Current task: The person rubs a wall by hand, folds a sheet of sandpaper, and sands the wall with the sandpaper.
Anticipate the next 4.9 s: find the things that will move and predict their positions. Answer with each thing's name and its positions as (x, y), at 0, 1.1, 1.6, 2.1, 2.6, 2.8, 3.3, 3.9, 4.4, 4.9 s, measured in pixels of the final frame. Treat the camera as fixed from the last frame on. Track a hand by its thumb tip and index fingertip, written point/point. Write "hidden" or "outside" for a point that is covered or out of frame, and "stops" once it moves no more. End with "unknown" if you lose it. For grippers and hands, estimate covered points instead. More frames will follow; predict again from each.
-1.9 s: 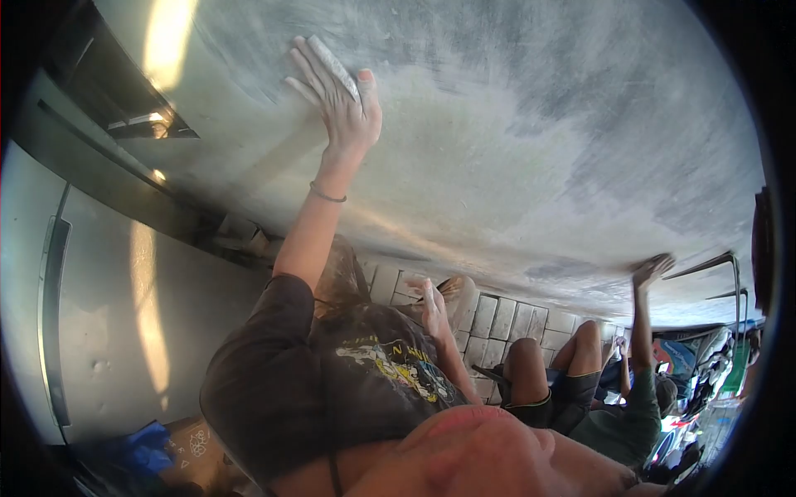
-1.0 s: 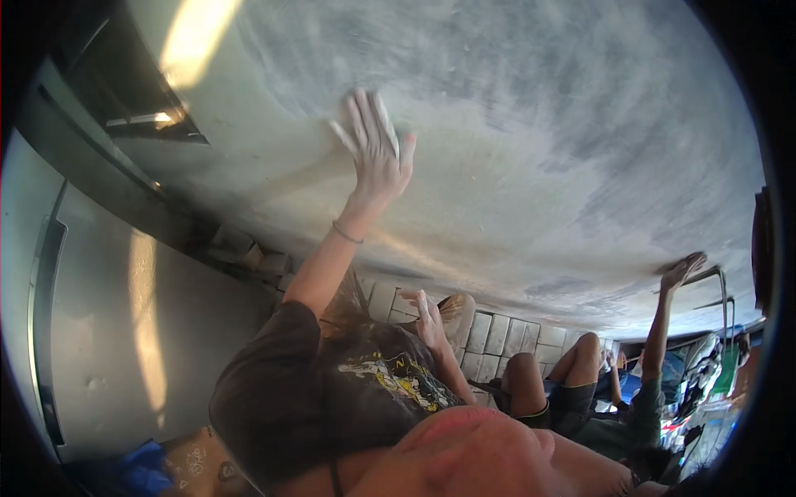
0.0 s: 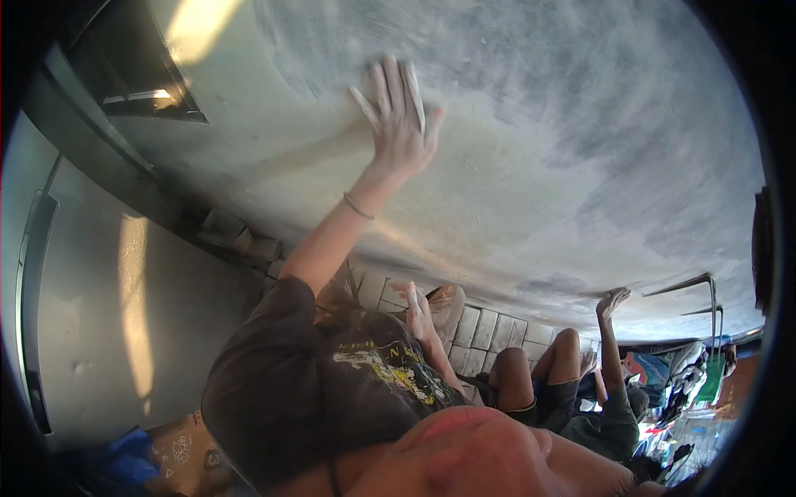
folded piece of sandpaper: (393, 83) (413, 22) (430, 82) (469, 82) (465, 115) (486, 57) (466, 76) (439, 29) (333, 63) (300, 82)
left hand: (443, 111)/(399, 65) (467, 53)/(407, 2) (475, 112)/(432, 60) (501, 122)/(482, 64) (489, 148)/(478, 98) (518, 104)/(500, 44) (500, 118)/(474, 62) (488, 59)/(426, 5) (389, 73)/(339, 39) (343, 82)/(293, 66)
right hand: (415, 286)/(393, 287) (439, 297)/(413, 296) (438, 295)/(410, 296) (432, 294)/(403, 294) (434, 293)/(406, 293) (437, 295)/(408, 296) (443, 295)/(415, 297) (439, 295)/(411, 295) (434, 292)/(406, 292) (427, 285)/(398, 285)

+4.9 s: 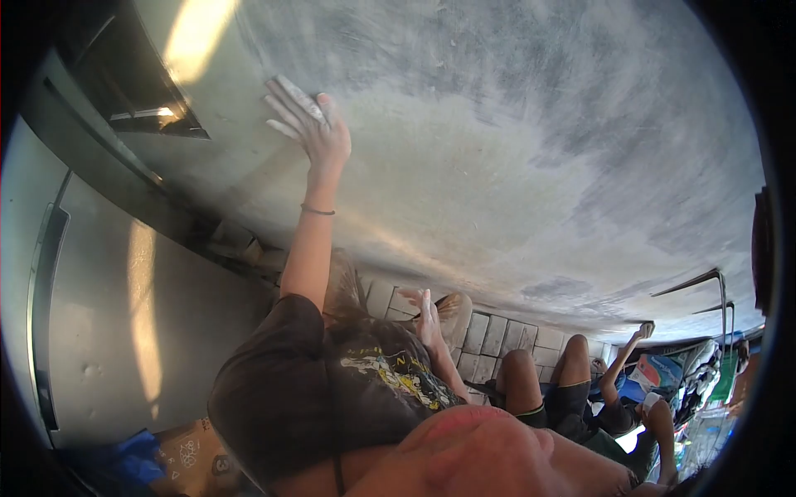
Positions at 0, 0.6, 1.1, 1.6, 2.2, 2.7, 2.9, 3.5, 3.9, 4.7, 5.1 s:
folded piece of sandpaper: (292, 98) (248, 61) (248, 67) (254, 77) (258, 75) (255, 75) (272, 93) (315, 138) (312, 127) (306, 125) (319, 139)
left hand: (333, 96)/(285, 82) (286, 68)/(249, 48) (276, 75)/(250, 50) (279, 84)/(257, 60) (285, 85)/(264, 59) (283, 86)/(259, 63) unknown
right hand: (428, 292)/(400, 293) (394, 286)/(372, 289) (388, 281)/(365, 287) (381, 285)/(360, 291) (379, 284)/(360, 291) (388, 288)/(368, 293) (385, 287)/(365, 294) (394, 290)/(372, 296) (402, 288)/(380, 293) stops

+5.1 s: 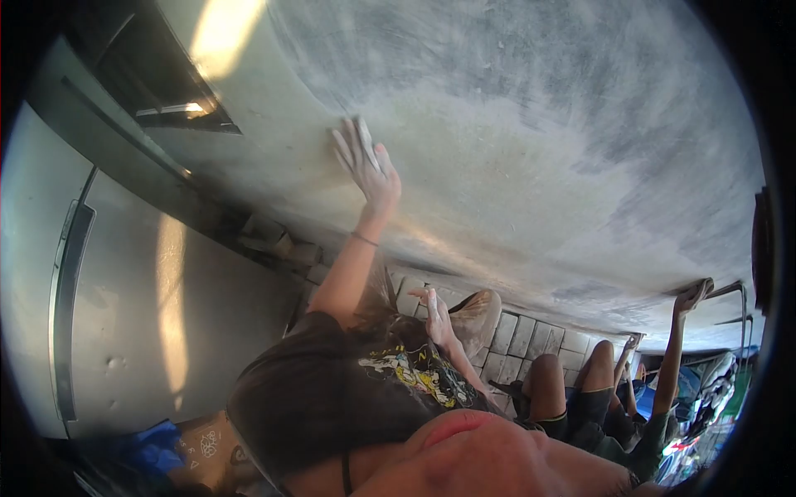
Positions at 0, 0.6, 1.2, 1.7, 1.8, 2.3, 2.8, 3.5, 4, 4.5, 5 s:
folded piece of sandpaper: (356, 137) (351, 127) (345, 117) (327, 87) (323, 81) (325, 93) (334, 118) (333, 114) (334, 107) (337, 100) (341, 99)
left hand: (376, 140)/(355, 116) (368, 137)/(353, 111) (370, 124)/(349, 99) unknown

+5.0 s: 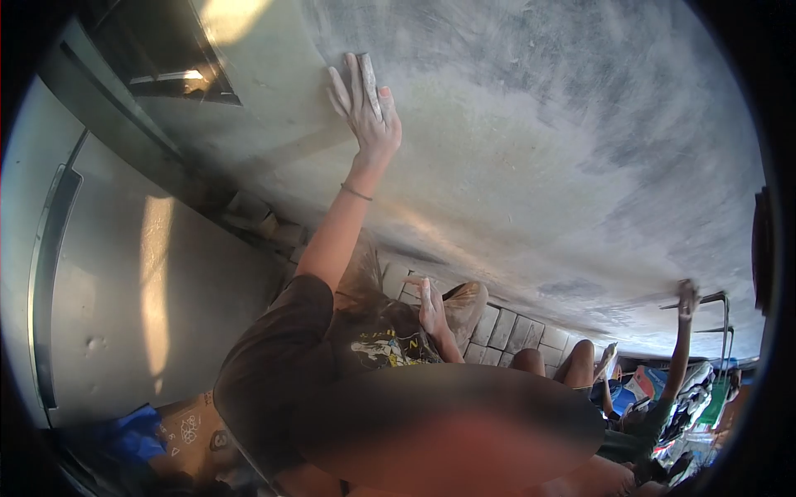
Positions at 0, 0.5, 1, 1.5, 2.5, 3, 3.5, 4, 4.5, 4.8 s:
folded piece of sandpaper: (358, 75) (361, 74) (363, 72) (366, 100) (366, 111) (362, 113) (363, 114) (363, 115) hidden hidden
left hand: (387, 94)/(367, 64) (389, 92)/(370, 60) (394, 93)/(370, 60) (394, 112)/(368, 83) (387, 120)/(374, 96) (382, 120)/(371, 97) unknown

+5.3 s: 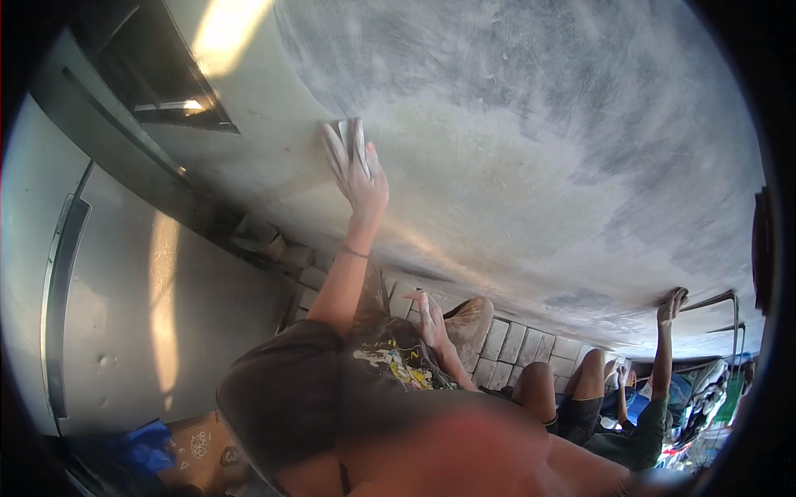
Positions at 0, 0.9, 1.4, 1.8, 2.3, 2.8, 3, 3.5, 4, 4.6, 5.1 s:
folded piece of sandpaper: hidden hidden (351, 134) (343, 123) (353, 126) (350, 124) (363, 134) (347, 105) (332, 76) (363, 120) (306, 81)
right hand: (427, 296)/(408, 298) (426, 296)/(408, 298) (423, 298)/(407, 302) (423, 299)/(407, 301) (424, 298)/(408, 300) (425, 300)/(408, 300) (428, 302)/(409, 303) (441, 306)/(417, 304) (453, 305)/(428, 303) (452, 299)/(426, 301) (444, 298)/(419, 298)

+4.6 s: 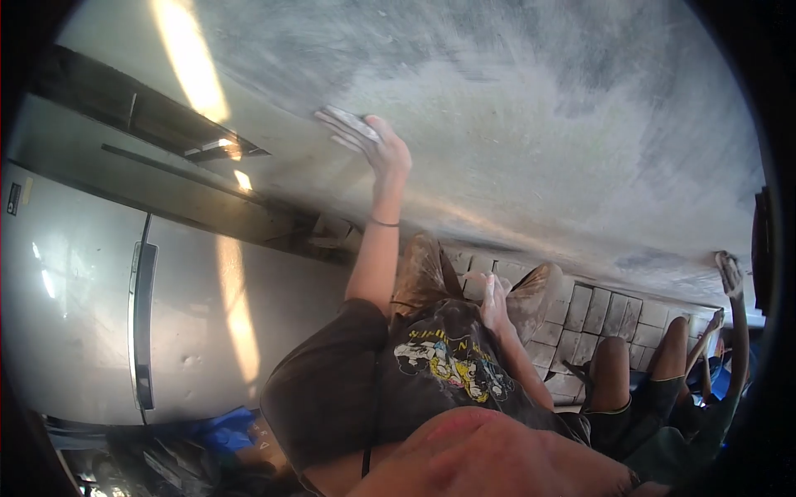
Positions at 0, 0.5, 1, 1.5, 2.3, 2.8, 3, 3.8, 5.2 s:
folded piece of sandpaper: (342, 121) (277, 108) (326, 126) (330, 126) (307, 122) (324, 127) (371, 145) (420, 228) (469, 234)
left hand: (366, 115)/(325, 109) (334, 101)/(296, 103) (327, 112)/(298, 117) (352, 118)/(314, 119) (338, 111)/(303, 114) (336, 111)/(301, 118) (403, 145)/(362, 133) (405, 227)/(422, 219) (456, 227)/(473, 232)
right hand: (492, 276)/(470, 279) (482, 276)/(461, 277) (481, 282)/(462, 281) (473, 278)/(457, 279) (469, 285)/(449, 288) (474, 287)/(456, 286) (464, 287)/(448, 288) (471, 265)/(465, 268) (489, 244)/(487, 238)

